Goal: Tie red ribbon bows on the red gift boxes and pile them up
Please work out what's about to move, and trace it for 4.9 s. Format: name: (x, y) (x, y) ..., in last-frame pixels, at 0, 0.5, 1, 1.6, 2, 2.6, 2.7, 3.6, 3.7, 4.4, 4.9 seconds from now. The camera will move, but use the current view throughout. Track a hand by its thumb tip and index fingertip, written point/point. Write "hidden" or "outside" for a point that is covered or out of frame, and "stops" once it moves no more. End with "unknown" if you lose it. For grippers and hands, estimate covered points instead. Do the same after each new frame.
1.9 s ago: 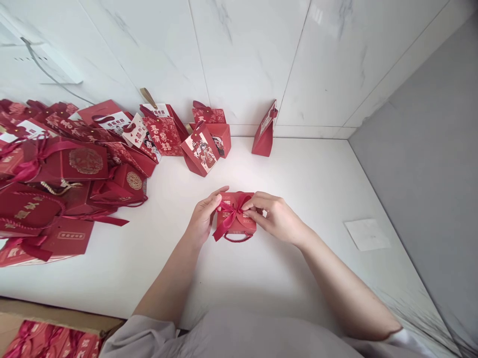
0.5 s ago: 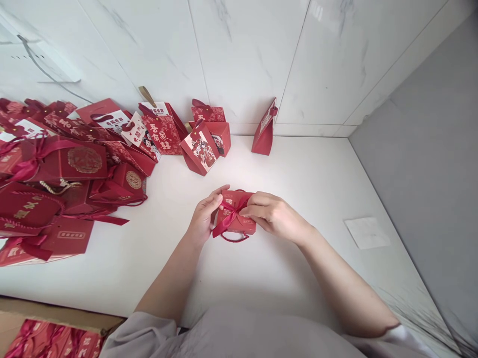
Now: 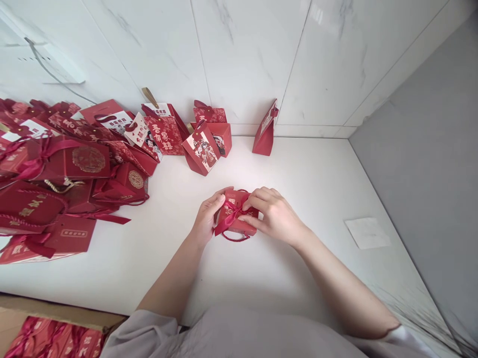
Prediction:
red gift box with ribbon bow and cord handles: (237, 213) (237, 213) (238, 214) (242, 214) (240, 214) (237, 213) (239, 215) (247, 223) stops
left hand: (225, 195)/(234, 191) (225, 196)/(232, 188) (226, 198)/(233, 209) (230, 201)/(234, 213) (228, 201)/(227, 214) (224, 201)/(227, 214) (228, 204)/(226, 216) (233, 204)/(238, 224) (235, 207)/(237, 224) (248, 226)/(236, 224) (248, 228)/(238, 224)
right hand: (242, 216)/(246, 213) (248, 216)/(241, 220) (248, 223)/(249, 216) (255, 214)/(267, 243) (258, 218)/(266, 227) (261, 213)/(264, 230) (259, 216)/(261, 232) (261, 196)/(256, 208) (258, 199)/(253, 209) (259, 199)/(255, 211) (261, 204)/(259, 219)

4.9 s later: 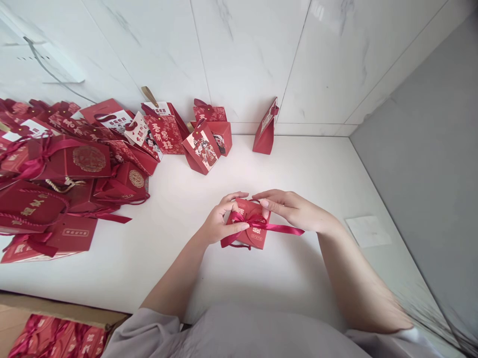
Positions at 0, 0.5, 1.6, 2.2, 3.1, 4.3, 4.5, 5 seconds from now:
left hand: (249, 226)/(239, 222) (248, 226)/(241, 222) (247, 220)/(240, 220) (249, 220)/(238, 221) (249, 221)/(236, 220) (240, 211)/(234, 222) (239, 213)/(234, 222) (235, 207)/(232, 221)
right hand: (262, 203)/(260, 217) (257, 202)/(250, 211) (259, 230)/(242, 226) (257, 201)/(262, 216) (258, 227)/(249, 210) (259, 210)/(259, 215) (259, 211)/(259, 215) (270, 200)/(279, 211)

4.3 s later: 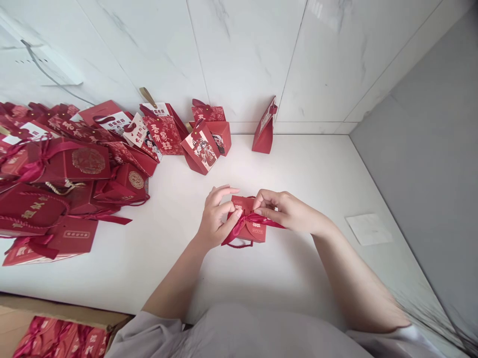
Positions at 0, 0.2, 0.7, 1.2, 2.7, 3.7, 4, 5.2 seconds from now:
left hand: (239, 211)/(233, 222) (238, 213)/(234, 222) (234, 208)/(231, 221) (233, 204)/(229, 218) stops
right hand: (259, 210)/(259, 215) (258, 211)/(259, 215) (269, 200)/(279, 210) (267, 218)/(282, 226) (262, 213)/(262, 220) (258, 219)/(256, 217) (252, 214)/(251, 219) (290, 227)/(294, 235)

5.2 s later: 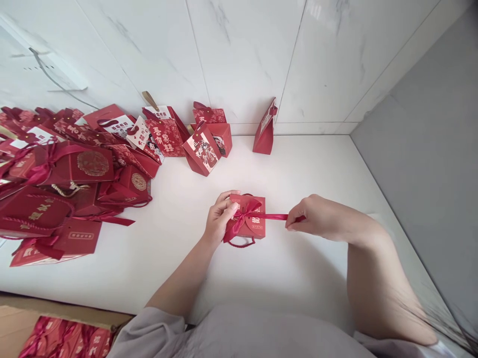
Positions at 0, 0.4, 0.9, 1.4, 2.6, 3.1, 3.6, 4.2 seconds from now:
left hand: (236, 204)/(237, 217) (236, 204)/(240, 216) (239, 208)/(238, 224) (238, 207)/(235, 220) (231, 204)/(230, 217) (229, 204)/(225, 217) (234, 209)/(234, 225) (238, 213)/(234, 226)
right hand: (291, 227)/(295, 235) (281, 215)/(279, 216) (255, 196)/(261, 211) (255, 209)/(263, 222) (255, 207)/(252, 219) (257, 207)/(248, 216) (257, 205)/(255, 223) (261, 209)/(252, 217)

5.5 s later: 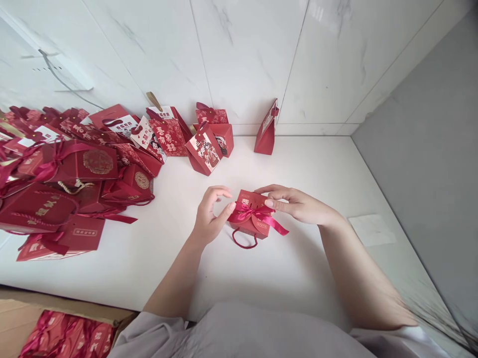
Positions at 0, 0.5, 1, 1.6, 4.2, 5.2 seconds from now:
red gift box with ribbon bow and cord handles: (252, 214) (252, 214) (250, 200) (250, 201) (260, 173) (250, 169)
left hand: (233, 205)/(233, 203) (246, 232)/(234, 237) (236, 206)/(235, 213) (234, 205)/(229, 214) unknown
right hand: (266, 202)/(260, 212) (263, 207)/(265, 217) (264, 193)/(266, 207) (263, 192)/(266, 205) (292, 169)/(270, 158) (288, 163)/(262, 164)

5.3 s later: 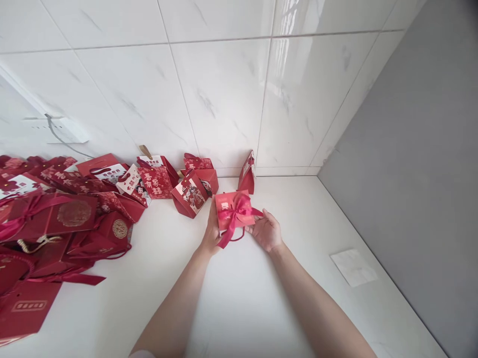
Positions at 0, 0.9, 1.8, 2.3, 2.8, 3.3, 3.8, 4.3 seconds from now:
left hand: (234, 227)/(217, 199) (221, 211)/(222, 201) (222, 211)/(222, 201) (222, 211)/(222, 202) (209, 207)/(222, 203) (215, 210)/(228, 204) (215, 209)/(228, 208) (218, 210)/(234, 212)
right hand: (264, 208)/(247, 210) (247, 219)/(246, 214) (248, 218)/(247, 212) unknown

